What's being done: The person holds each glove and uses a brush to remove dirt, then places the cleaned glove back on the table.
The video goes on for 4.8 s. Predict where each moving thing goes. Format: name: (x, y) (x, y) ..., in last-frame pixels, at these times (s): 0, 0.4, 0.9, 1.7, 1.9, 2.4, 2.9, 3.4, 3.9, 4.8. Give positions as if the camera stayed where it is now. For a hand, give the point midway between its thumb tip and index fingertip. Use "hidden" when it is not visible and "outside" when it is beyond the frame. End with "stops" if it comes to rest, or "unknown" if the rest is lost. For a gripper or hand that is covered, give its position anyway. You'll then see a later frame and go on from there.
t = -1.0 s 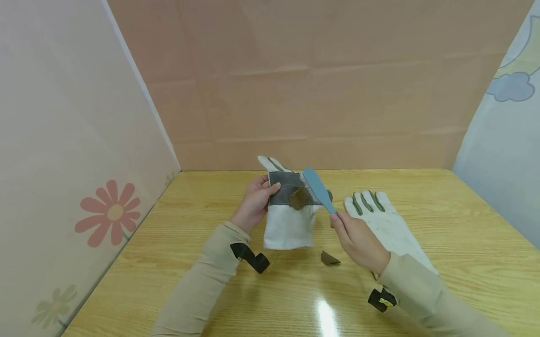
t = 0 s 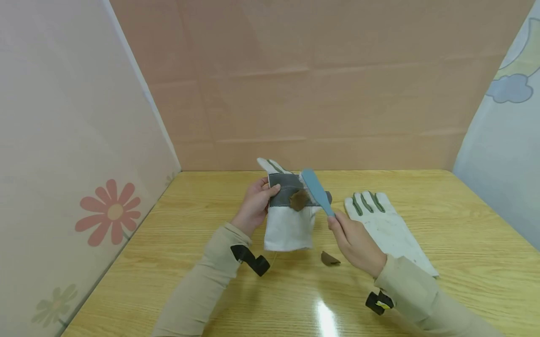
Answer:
light blue brush: (320, 196) (310, 203) (313, 215) (310, 214) (313, 217) (310, 200) (312, 213) (319, 206) (314, 206) (315, 207)
right hand: (336, 230) (325, 236) (329, 248) (328, 245) (333, 248) (330, 236) (331, 245) (339, 240) stops

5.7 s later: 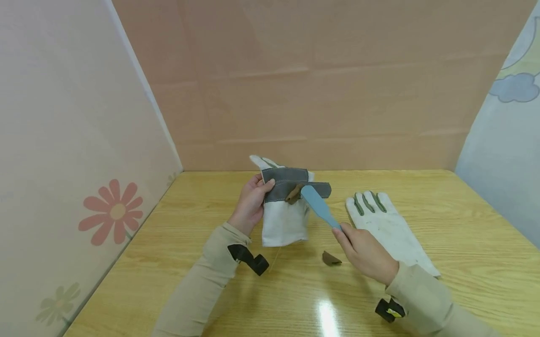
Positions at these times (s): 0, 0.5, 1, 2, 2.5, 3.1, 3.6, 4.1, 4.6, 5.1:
light blue brush: (322, 209) (318, 198) (310, 218) (313, 212) (323, 206) (313, 213) (322, 211) (313, 212) (319, 211) (317, 205)
brown dirt patch: (294, 194) (295, 197) (295, 193) (294, 193) (294, 193) (290, 203) (294, 195) (292, 205) (293, 199) (295, 201)
right hand: (342, 242) (339, 235) (331, 249) (334, 242) (343, 240) (335, 242) (343, 242) (335, 242) (340, 240) (338, 238)

